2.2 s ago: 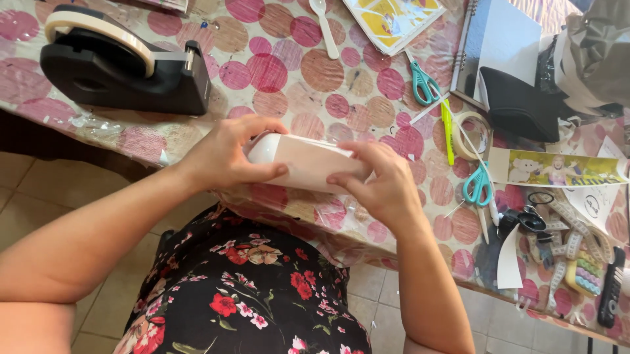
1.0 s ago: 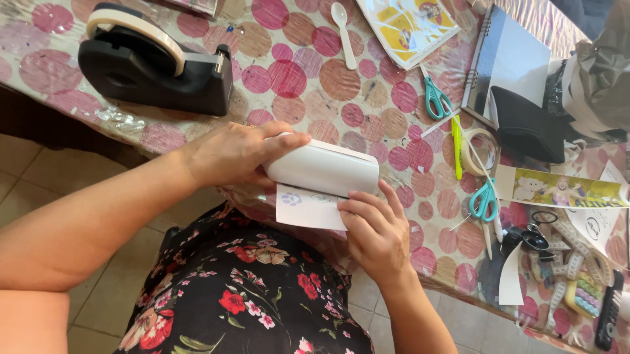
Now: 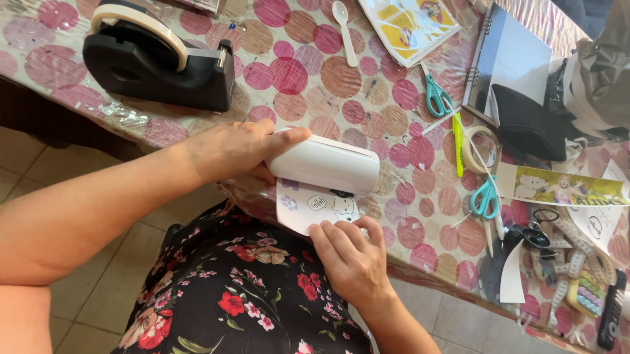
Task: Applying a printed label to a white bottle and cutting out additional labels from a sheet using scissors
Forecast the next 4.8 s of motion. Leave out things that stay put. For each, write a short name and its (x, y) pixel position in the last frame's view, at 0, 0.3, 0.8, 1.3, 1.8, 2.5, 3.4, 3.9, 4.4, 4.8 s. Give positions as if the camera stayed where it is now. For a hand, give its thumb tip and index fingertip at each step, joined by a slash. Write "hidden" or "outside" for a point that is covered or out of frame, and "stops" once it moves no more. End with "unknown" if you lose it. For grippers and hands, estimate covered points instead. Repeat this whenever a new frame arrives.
white bottle: (323, 163) (322, 162) (325, 165) (315, 164) (309, 165) (310, 171) (318, 174) (336, 173) (339, 175) (327, 175)
white paper label with cat print: (317, 205) (318, 204) (315, 192) (315, 170) (311, 169) (309, 174) (318, 179) (337, 175) (341, 177) (331, 177)
left hand: (271, 180)/(305, 131) (273, 180)/(304, 129) (278, 186)/(307, 135) (277, 185)/(300, 133) (295, 182)/(311, 122) (294, 187)/(308, 148) (312, 177)/(315, 166) (323, 177)/(320, 170) (321, 181)/(324, 167) (309, 199)/(318, 140)
right hand: (321, 236)/(314, 227) (319, 242)/(316, 234) (340, 204)/(333, 195) (331, 157)/(336, 158) (326, 174)/(329, 172) (324, 174)/(329, 178) (324, 177)/(326, 172) (347, 191)/(359, 173) (357, 188)/(361, 182) (358, 189)/(362, 185)

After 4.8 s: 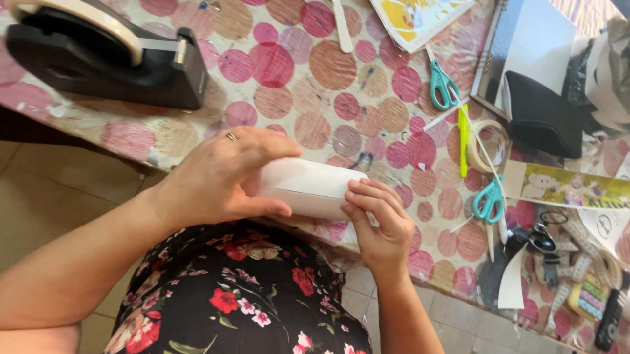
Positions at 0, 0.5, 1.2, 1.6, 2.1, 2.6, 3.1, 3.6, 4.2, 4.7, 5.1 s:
white bottle: (309, 189) (298, 190) (299, 189) (297, 190) (297, 189) (296, 188) (301, 187) stops
left hand: (287, 218)/(297, 151) (265, 217)/(280, 163) (270, 214)/(281, 165) (266, 215)/(280, 165) (265, 209)/(279, 166) (267, 203)/(280, 160) (273, 204)/(281, 161) (269, 208)/(280, 170) stops
right hand: (346, 202)/(349, 198) (341, 202)/(347, 195) (342, 204)/(347, 207) (345, 203)/(347, 207) (342, 201)/(348, 207) (338, 197)/(346, 201) (336, 195)/(361, 184) (332, 215)/(344, 202) (333, 212)/(344, 202) (333, 226)/(375, 201) (334, 223)/(370, 199)

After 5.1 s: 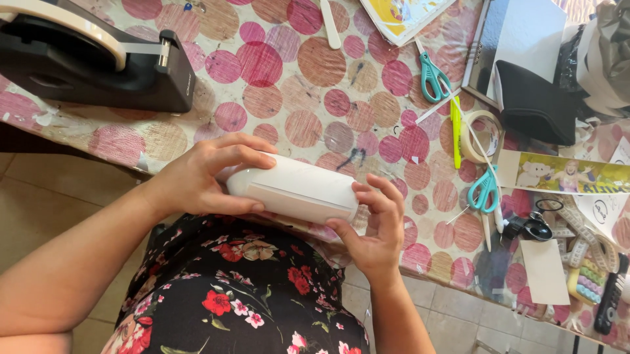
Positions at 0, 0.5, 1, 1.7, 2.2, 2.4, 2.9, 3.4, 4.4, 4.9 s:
white bottle: (293, 189) (293, 189) (295, 188) (293, 169) outside outside outside outside (265, 88) (265, 88)
white paper label with cat print: (301, 191) (302, 191) (304, 191) (303, 171) outside outside outside outside (277, 82) (277, 83)
left hand: (262, 210)/(270, 168) (263, 209)/(266, 167) (265, 206)/(268, 165) (263, 195)/(265, 149) outside outside outside outside (246, 144)/(203, 118) (247, 148)/(210, 127)
right hand: (327, 220)/(362, 194) (336, 208)/(345, 210) (336, 203)/(345, 207) (362, 203)/(385, 177) (207, 101)/(200, 62) (133, 45)/(152, 49) (173, 41)/(187, 53) (214, 73)/(223, 67) (298, 111)/(302, 112) (295, 106)/(304, 117)

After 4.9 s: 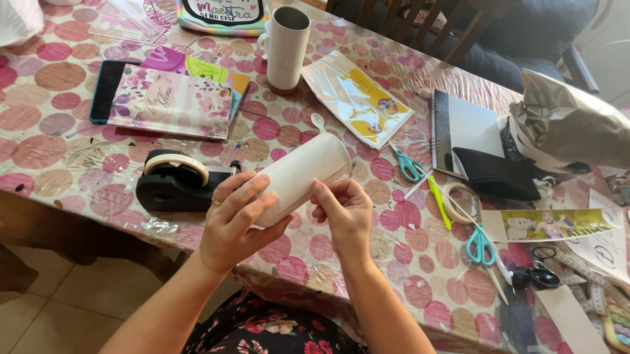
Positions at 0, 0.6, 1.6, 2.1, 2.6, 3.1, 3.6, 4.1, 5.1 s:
white bottle: (295, 178) (304, 187) (282, 91) (262, 77) (261, 75) stops
white paper label with cat print: (302, 174) (313, 186) (283, 98) (262, 85) stops
left hand: (292, 208)/(275, 194) (291, 211)/(280, 181) (291, 56)/(289, 49) (284, 36)/(277, 14) unknown
right hand: (316, 184)/(322, 192) (351, 197)/(381, 170) (359, 209)/(382, 170) (359, 208)/(377, 171) (359, 206)/(377, 172) (373, 208)/(378, 207) (368, 212)/(376, 211) (371, 208)/(382, 213) (369, 208)/(379, 208)

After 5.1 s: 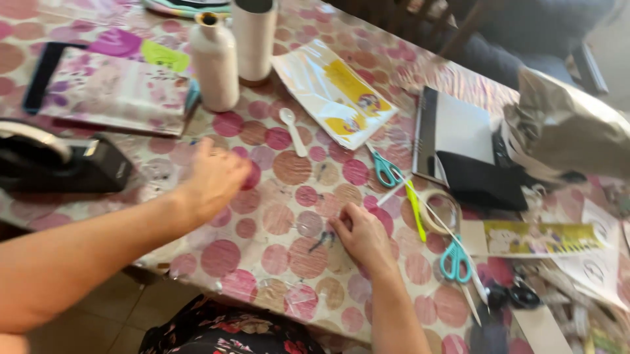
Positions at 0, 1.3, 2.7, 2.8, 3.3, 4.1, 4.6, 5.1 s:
clear plastic sleeve of printed sheets: (335, 93) (349, 114) (345, 120) (347, 118) (344, 118) (345, 119) (351, 122) (352, 126)
white sheet with yellow labels: (335, 93) (343, 115) (340, 122) (342, 120) (339, 120) (340, 120) (349, 125) (353, 146)
left hand: (243, 169)/(247, 158) (337, 176)/(345, 159) (335, 188)/(339, 171) (339, 188)/(337, 176) (334, 184)/(336, 169) (330, 174)/(325, 174) (339, 185)/(336, 183) (323, 217)/(363, 183)
right hand: (330, 220)/(341, 219) (360, 197)/(367, 175) (358, 190)/(364, 181) (359, 190)/(365, 181) (362, 190)/(367, 181) (361, 191)/(365, 182) (358, 190)/(359, 177) (369, 196)/(371, 193)

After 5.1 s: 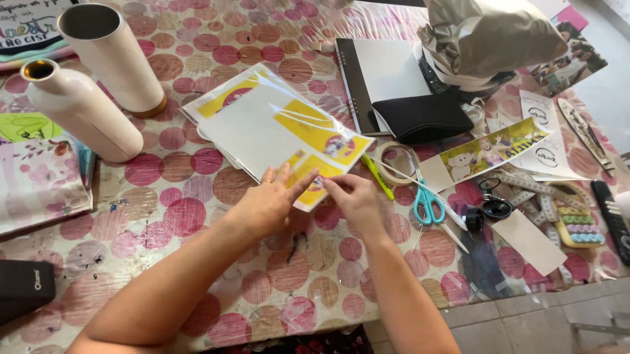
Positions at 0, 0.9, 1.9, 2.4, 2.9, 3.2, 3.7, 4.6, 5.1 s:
clear plastic sleeve of printed sheets: (271, 123) (257, 91) (257, 107) stops
white sheet with yellow labels: (283, 141) (404, 228) (242, 266) (249, 262) (248, 256) (247, 259) (243, 248) (242, 248) (244, 264)
teal-handled scissors: (337, 148) (337, 148) (337, 148) (325, 142) (332, 161) (380, 205) (436, 152) (389, 225) (369, 342)
left hand: (287, 220)/(312, 170) (263, 125)/(290, 109) (236, 246)/(246, 195) (240, 243)/(246, 194) (242, 245)/(246, 195) (241, 246)/(249, 201) (292, 352)/(318, 295) (305, 323)/(315, 295) (276, 342)/(296, 321)
right hand: (322, 182)/(323, 178) (476, 283)/(485, 276) (445, 238)/(447, 233) (337, 153)/(336, 149) (349, 176)/(352, 174) (390, 221)/(399, 195) (430, 160)/(420, 144) (392, 239)/(393, 230) outside

